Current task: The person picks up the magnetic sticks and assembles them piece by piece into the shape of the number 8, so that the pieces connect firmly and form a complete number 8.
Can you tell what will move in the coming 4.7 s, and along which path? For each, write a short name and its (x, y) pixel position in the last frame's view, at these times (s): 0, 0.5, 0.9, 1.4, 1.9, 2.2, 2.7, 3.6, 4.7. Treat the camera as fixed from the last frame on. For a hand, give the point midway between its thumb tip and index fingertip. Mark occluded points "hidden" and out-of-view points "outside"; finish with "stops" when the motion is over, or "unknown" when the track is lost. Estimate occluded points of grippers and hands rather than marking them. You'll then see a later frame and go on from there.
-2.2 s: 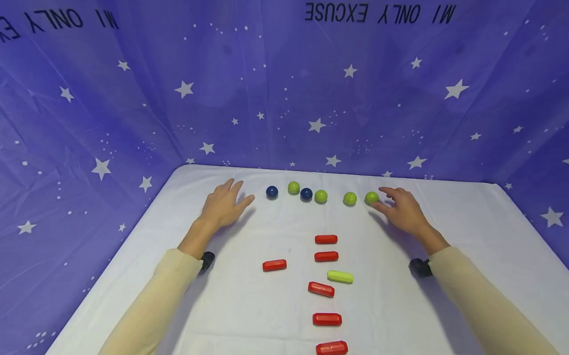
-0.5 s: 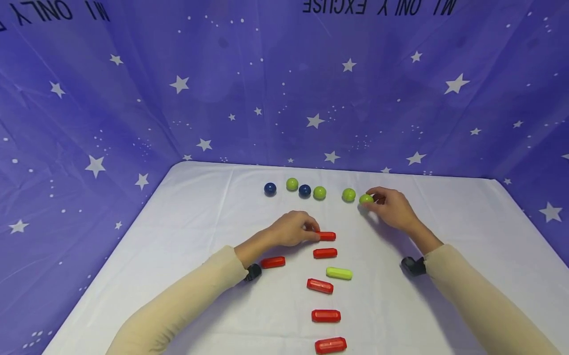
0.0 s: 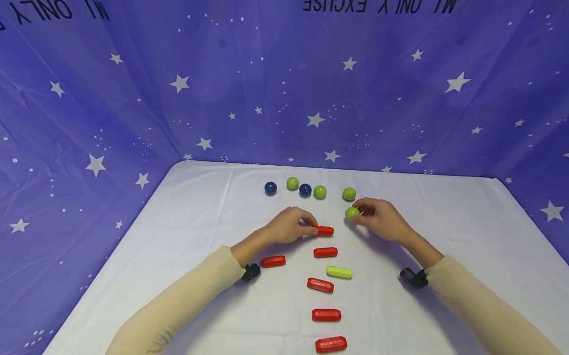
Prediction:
green magnetic ball: (352, 214) (343, 226) stops
left hand: (316, 232) (315, 230) (314, 229) (318, 228) (318, 227) (318, 228) (317, 228) (271, 183) (272, 187)
right hand: (351, 216) (342, 228) stops

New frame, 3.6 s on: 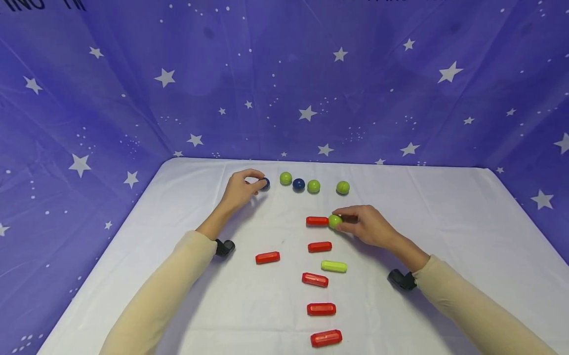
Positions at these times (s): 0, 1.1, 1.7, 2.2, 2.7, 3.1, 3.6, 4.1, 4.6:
dark blue magnetic ball: (264, 183) (265, 186) (264, 188) (277, 200) (295, 222) stops
left hand: (263, 179) (265, 183) (264, 186) (277, 199) (295, 223) stops

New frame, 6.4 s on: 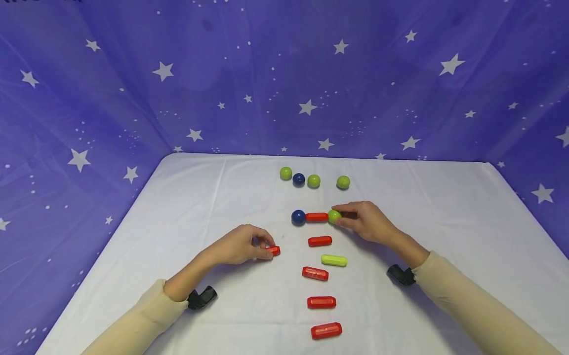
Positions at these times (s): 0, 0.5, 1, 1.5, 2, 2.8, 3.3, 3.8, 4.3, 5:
red magnetic stick: (269, 252) (269, 251) (276, 242) (287, 234) (289, 234) (292, 231) (296, 232) stops
left hand: (271, 256) (272, 253) (278, 241) (288, 232) (290, 231) (291, 227) (295, 229) (295, 231) (293, 232) (285, 209)

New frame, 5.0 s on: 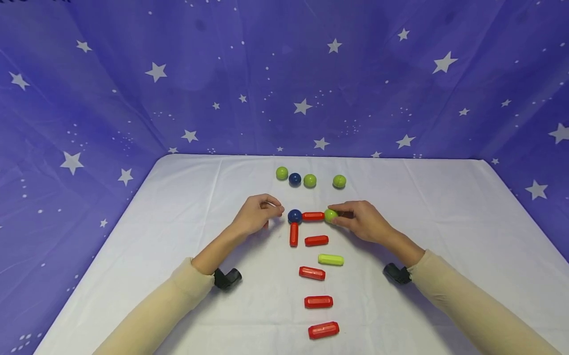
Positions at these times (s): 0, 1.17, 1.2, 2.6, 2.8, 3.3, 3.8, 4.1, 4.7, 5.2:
green magnetic ball: (282, 174) (283, 174) (283, 174) (285, 204) (287, 215) (292, 242) (291, 252) stops
left hand: (281, 209) (283, 171) (283, 171) (284, 202) (288, 215) (293, 243) (293, 254) (294, 251) (295, 246) (295, 231)

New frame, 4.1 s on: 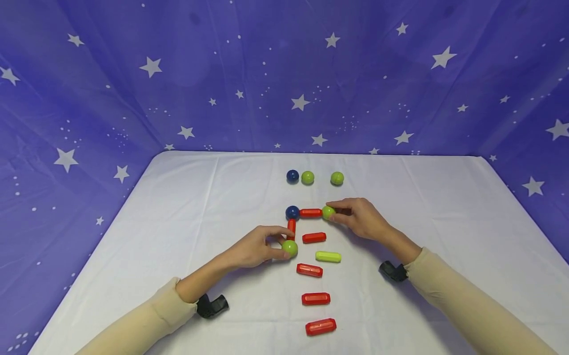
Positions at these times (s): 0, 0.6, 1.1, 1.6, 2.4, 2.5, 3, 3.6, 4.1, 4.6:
left hand: (291, 249) (293, 243) (293, 229) (294, 232) (294, 232) (294, 231) (293, 233) (293, 244) stops

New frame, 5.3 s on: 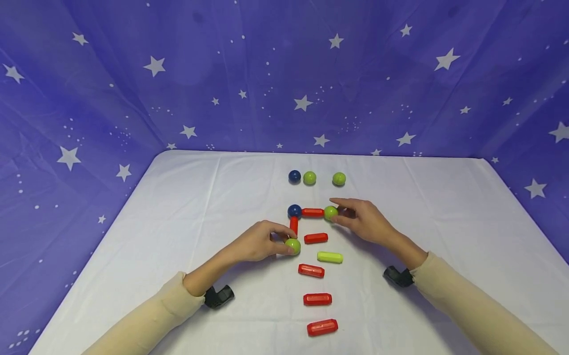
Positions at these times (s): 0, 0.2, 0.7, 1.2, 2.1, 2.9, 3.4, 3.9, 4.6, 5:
right hand: (330, 211) (332, 213) (317, 241) (318, 242) (318, 242) (316, 250) (316, 251) (316, 251) (323, 236) (332, 213)

